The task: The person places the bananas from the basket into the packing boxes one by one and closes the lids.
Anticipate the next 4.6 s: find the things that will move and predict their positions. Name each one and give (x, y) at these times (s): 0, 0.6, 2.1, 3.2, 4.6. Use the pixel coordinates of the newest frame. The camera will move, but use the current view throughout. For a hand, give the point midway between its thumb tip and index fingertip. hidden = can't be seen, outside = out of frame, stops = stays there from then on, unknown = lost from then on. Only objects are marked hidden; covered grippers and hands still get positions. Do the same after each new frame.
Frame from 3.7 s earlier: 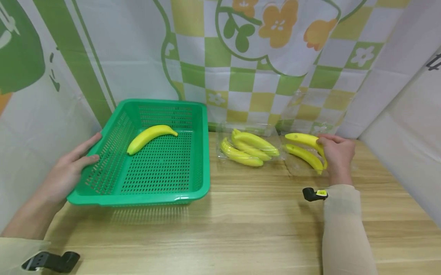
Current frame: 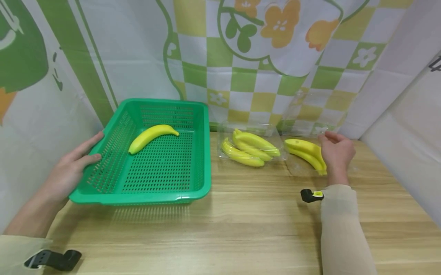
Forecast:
right hand: (313, 133) (310, 131) (296, 127) (277, 129) (259, 123)

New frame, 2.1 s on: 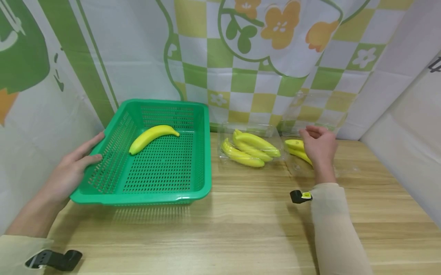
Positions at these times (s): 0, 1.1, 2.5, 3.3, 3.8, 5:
right hand: (296, 128) (277, 129) (259, 123) (235, 110) (220, 101) (191, 87)

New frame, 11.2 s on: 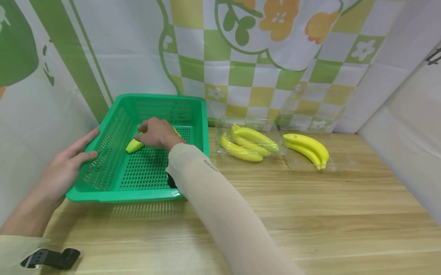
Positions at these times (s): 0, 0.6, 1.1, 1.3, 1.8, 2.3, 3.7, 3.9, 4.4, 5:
yellow banana: (142, 138) (144, 138) (147, 138) (147, 139) (149, 143) (149, 142) (146, 123) (145, 119) (143, 113) (145, 103)
right hand: (132, 134) (135, 138) (146, 137) (148, 137) (148, 137) (146, 138) (141, 122) (141, 119) (138, 113) (140, 103)

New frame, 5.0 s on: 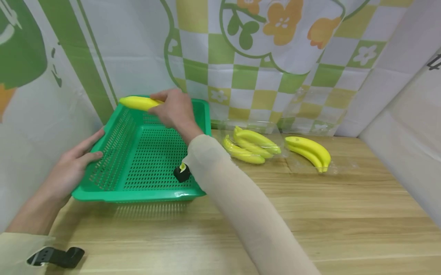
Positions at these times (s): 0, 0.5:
yellow banana: (151, 105) (170, 98)
right hand: (145, 104) (165, 98)

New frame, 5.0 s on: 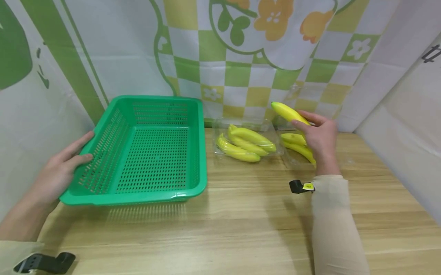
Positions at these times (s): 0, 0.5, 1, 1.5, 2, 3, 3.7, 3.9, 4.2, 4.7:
yellow banana: (294, 117) (303, 123) (302, 128) (301, 134) (301, 137) (300, 138) (299, 139) (301, 140) stops
right hand: (287, 117) (295, 122) (296, 127) (295, 132) (294, 136) (294, 138) (294, 139) (296, 139) (299, 139) (300, 138)

